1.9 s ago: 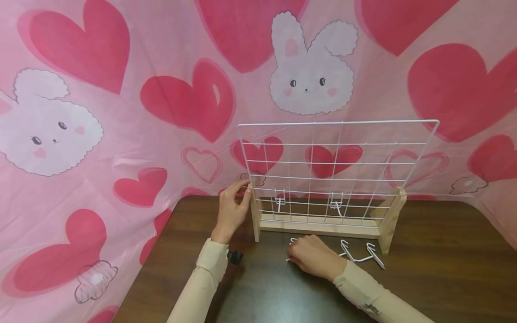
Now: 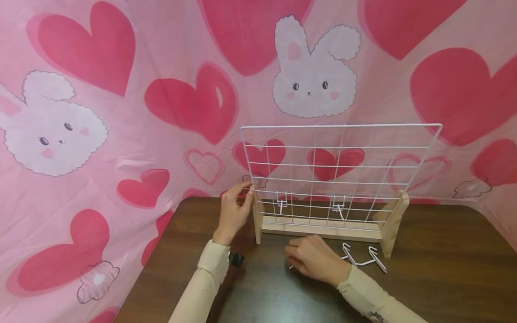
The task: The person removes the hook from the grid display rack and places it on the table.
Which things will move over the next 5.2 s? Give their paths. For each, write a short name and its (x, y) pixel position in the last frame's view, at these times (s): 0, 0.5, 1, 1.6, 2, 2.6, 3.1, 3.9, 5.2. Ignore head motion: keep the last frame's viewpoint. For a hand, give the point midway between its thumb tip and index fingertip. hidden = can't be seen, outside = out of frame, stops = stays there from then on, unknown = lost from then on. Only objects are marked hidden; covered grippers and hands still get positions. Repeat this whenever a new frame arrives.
right hand: (289, 262) (284, 253) (283, 241) (285, 226) (285, 220) (284, 216) (281, 214) (279, 212) (282, 202)

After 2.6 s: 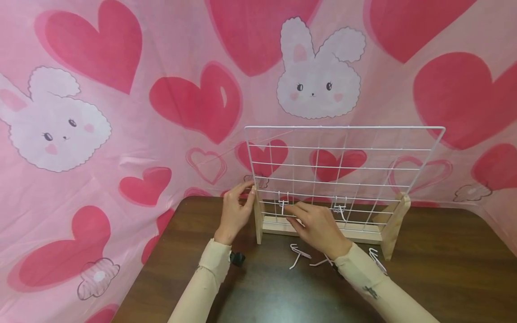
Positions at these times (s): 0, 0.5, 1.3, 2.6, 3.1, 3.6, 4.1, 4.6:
white metal hook: (283, 204) (283, 203) (283, 202) (284, 197) (282, 203) (279, 211) (276, 224) (274, 234)
right hand: (286, 216) (283, 214) (281, 212) (284, 202) (282, 207) (279, 217) (274, 229) (273, 238)

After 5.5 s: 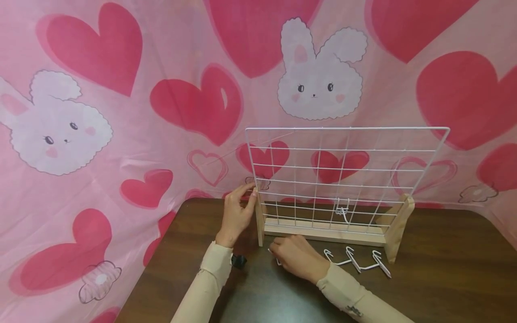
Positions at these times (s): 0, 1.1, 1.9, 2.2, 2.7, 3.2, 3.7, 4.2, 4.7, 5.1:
white metal hook: (275, 255) (267, 257) (267, 259) (267, 259) (266, 260) (276, 257) stops
right hand: (275, 257) (270, 262) (271, 264) (272, 263) (270, 264) (272, 262) (288, 251) (310, 244) (320, 240) (326, 235)

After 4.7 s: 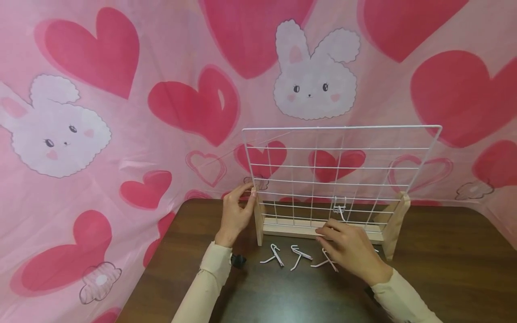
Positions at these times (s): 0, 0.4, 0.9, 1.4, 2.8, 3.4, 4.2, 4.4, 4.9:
right hand: (318, 239) (323, 234) (329, 226) (337, 222) (342, 217) (343, 215) (348, 205) (348, 206) (351, 214)

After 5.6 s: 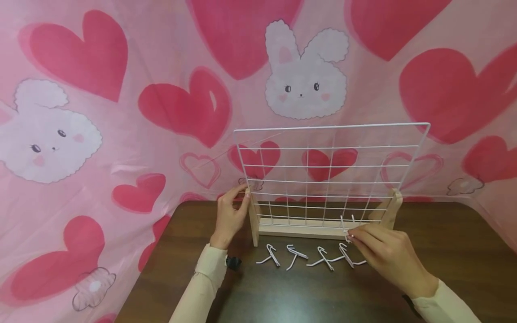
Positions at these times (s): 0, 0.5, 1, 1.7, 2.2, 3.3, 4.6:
white metal hook: (348, 230) (357, 245) (360, 262) (365, 275) (363, 277) (351, 273) (346, 273)
right hand: (352, 238) (359, 253) (362, 269) (364, 280) (363, 279) (357, 281) (340, 278)

